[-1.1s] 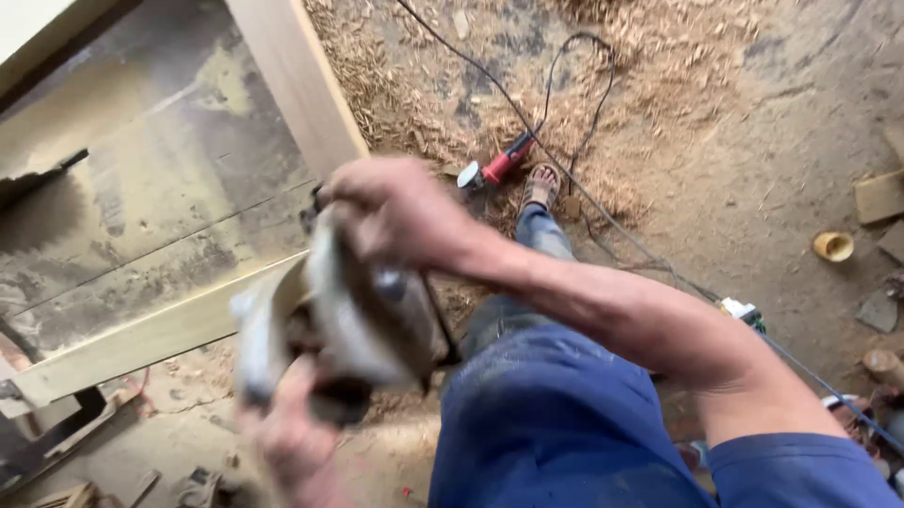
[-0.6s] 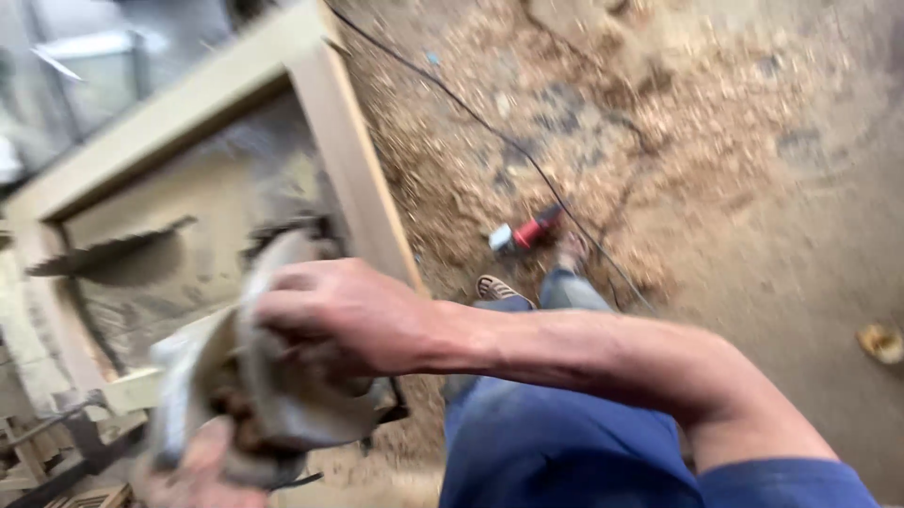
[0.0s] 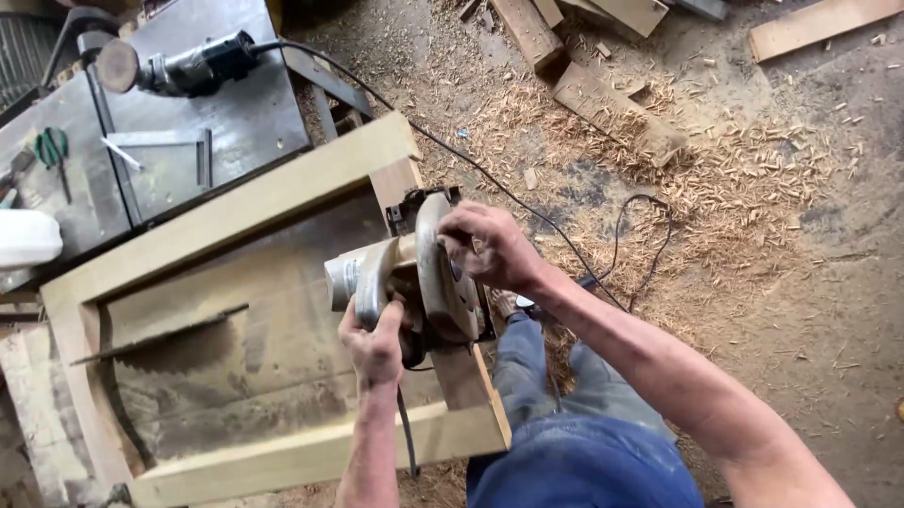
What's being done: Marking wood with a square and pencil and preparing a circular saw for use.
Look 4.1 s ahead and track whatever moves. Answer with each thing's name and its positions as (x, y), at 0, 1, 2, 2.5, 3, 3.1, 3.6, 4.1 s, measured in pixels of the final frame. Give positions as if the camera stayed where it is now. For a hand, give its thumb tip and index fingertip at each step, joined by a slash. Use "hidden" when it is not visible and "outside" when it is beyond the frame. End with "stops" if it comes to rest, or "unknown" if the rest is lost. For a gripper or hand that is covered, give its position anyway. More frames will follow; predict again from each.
silver handheld circular saw: (420, 279) (391, 208) (388, 216) (386, 217) (386, 211) stops
left hand: (402, 304)/(391, 295) (361, 229)/(359, 219) (363, 247)/(360, 238) (354, 246)/(333, 234) (356, 244)/(334, 237) (355, 240)/(329, 234) (354, 238)/(344, 227) (347, 240)/(316, 238)
right hand: (444, 238)/(436, 235) (404, 124)/(401, 134) (407, 129)/(401, 139) (409, 132)/(405, 135) (407, 129)/(406, 134) (407, 129)/(405, 133) stops

